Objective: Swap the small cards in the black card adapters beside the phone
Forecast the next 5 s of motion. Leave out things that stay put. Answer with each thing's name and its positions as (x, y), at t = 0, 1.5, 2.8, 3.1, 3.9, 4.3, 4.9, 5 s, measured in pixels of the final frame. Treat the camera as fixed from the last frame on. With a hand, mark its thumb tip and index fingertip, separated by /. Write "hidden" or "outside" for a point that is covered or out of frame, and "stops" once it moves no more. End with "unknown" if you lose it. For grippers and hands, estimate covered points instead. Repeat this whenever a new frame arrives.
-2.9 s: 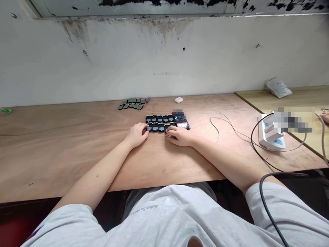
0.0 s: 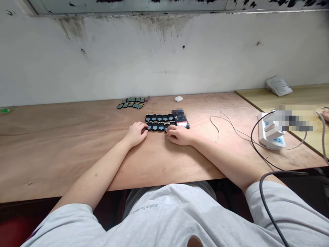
black card adapter: (171, 117) (171, 117) hidden hidden (155, 139) (153, 131) (135, 121) (135, 121)
small light blue card: (171, 119) hidden hidden hidden (154, 139) hidden hidden hidden
left hand: (147, 131)/(148, 129) (147, 128)/(145, 125) (145, 127)/(144, 129) (142, 125)/(143, 126) (156, 141)/(161, 138) (150, 131)/(150, 132) (130, 119)/(131, 121) (131, 119)/(132, 120)
right hand: (169, 137)/(167, 137) (168, 131)/(168, 124) (169, 129)/(171, 129) (169, 131)/(173, 135) (167, 142)/(160, 138) (168, 140)/(163, 139) stops

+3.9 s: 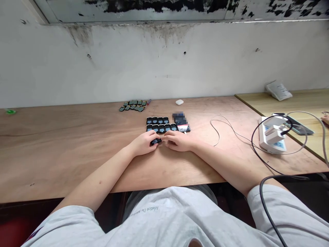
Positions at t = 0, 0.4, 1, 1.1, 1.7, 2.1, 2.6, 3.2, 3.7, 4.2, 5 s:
black card adapter: (156, 141) (154, 133) (136, 123) (136, 123) (145, 119) (148, 119) stops
black card adapter: (174, 128) (174, 128) (174, 128) (174, 128) (174, 128) (174, 128) (173, 127) (166, 141) (163, 141) (143, 122) (145, 130)
small light blue card: (155, 141) hidden hidden hidden hidden hidden hidden (134, 128) stops
left hand: (157, 143)/(162, 140) (151, 133)/(151, 134) (131, 121)/(133, 123) (133, 121)/(133, 122) (147, 121)/(146, 122) (150, 123)/(150, 120) (149, 124)/(150, 119) (161, 148)/(164, 143) (161, 145)/(164, 141) (139, 123)/(141, 121) (146, 131)/(148, 130)
right hand: (168, 144)/(161, 140) (168, 143)/(164, 142) (169, 142)/(166, 142) (169, 142)/(165, 142) (168, 143)/(166, 143) (168, 142)/(166, 143) (171, 133)/(170, 133) (166, 145)/(167, 145) (168, 143)/(165, 143) (169, 139)/(165, 137) (170, 140)/(167, 141)

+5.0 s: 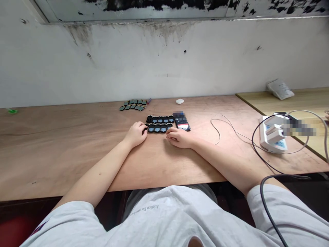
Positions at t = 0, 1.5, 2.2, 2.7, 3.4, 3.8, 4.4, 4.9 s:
black card adapter: (172, 119) (173, 122) (172, 125) (167, 138) (164, 142) (164, 139) stops
small light blue card: (172, 121) hidden hidden hidden (163, 142) (163, 139) stops
left hand: (146, 130)/(148, 129) (150, 131)/(151, 129) (149, 131)/(151, 130) (150, 132)/(153, 130) (150, 131)/(152, 131) (152, 134)/(155, 133) (156, 141)/(158, 134) (158, 141)/(159, 135)
right hand: (170, 140)/(167, 140) (168, 133)/(171, 129) (169, 133)/(173, 137) (167, 142)/(168, 141) (169, 142)/(167, 140) stops

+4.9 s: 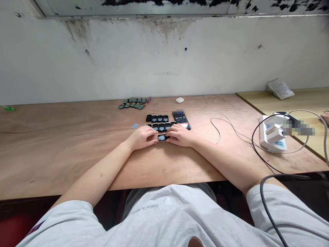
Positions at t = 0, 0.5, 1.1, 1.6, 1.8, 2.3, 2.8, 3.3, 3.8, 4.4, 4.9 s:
black card adapter: (162, 138) (162, 138) (163, 138) (162, 138) (162, 137) (156, 132) (144, 127) (144, 125) (146, 125) stops
left hand: (157, 140)/(158, 134) (160, 143)/(162, 135) (159, 141)/(164, 137) (160, 142)/(164, 138) (158, 139)/(163, 137) (153, 133)/(157, 130) (139, 124)/(140, 127) (138, 121)/(140, 125) (145, 125)/(143, 126) (150, 130)/(148, 127) (148, 129)/(147, 127)

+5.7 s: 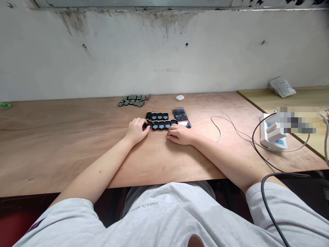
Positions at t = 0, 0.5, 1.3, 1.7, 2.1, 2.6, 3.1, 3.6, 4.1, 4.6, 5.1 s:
black card adapter: (148, 124) (148, 123) (160, 132) (161, 134) (162, 134) (163, 135) (164, 136) (164, 136) (165, 137) (164, 135) (163, 132)
left hand: (148, 127)/(147, 125) (148, 125)/(147, 123) (157, 136)/(155, 134) (159, 137)/(158, 134) (158, 137)/(161, 135) (149, 128)/(151, 125) (147, 127)/(150, 124) (144, 128)/(146, 121) (136, 128)/(141, 121) (161, 140)/(163, 137) (159, 136)/(159, 137)
right hand: (168, 137)/(169, 139) (168, 137)/(169, 139) (168, 138)/(165, 136) (167, 137)/(164, 135) (167, 136)/(166, 136) (168, 136)/(167, 137) (171, 136)/(168, 138) (171, 136)/(168, 138) (172, 136)/(168, 138) (171, 135)/(167, 137) (173, 128)/(169, 128)

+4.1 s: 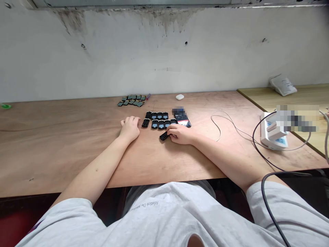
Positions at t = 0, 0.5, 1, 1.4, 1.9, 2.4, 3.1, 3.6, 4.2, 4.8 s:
black card adapter: (164, 137) (164, 135) (162, 132) (161, 127) (139, 117) (158, 126) (163, 137) stops
left hand: (136, 128)/(141, 121) (160, 140)/(163, 137) (159, 136)/(159, 137) (155, 132)/(156, 132) (139, 121)/(138, 122) (153, 131)/(154, 132) (154, 133)/(155, 135) (136, 133)/(129, 133) (133, 129)/(134, 129) (162, 142)/(163, 142)
right hand: (172, 135)/(168, 137) (171, 135)/(167, 136) (173, 127)/(169, 127) (175, 125)/(171, 126) (173, 128)/(170, 130) (172, 130)/(166, 124) (170, 137)/(167, 137) stops

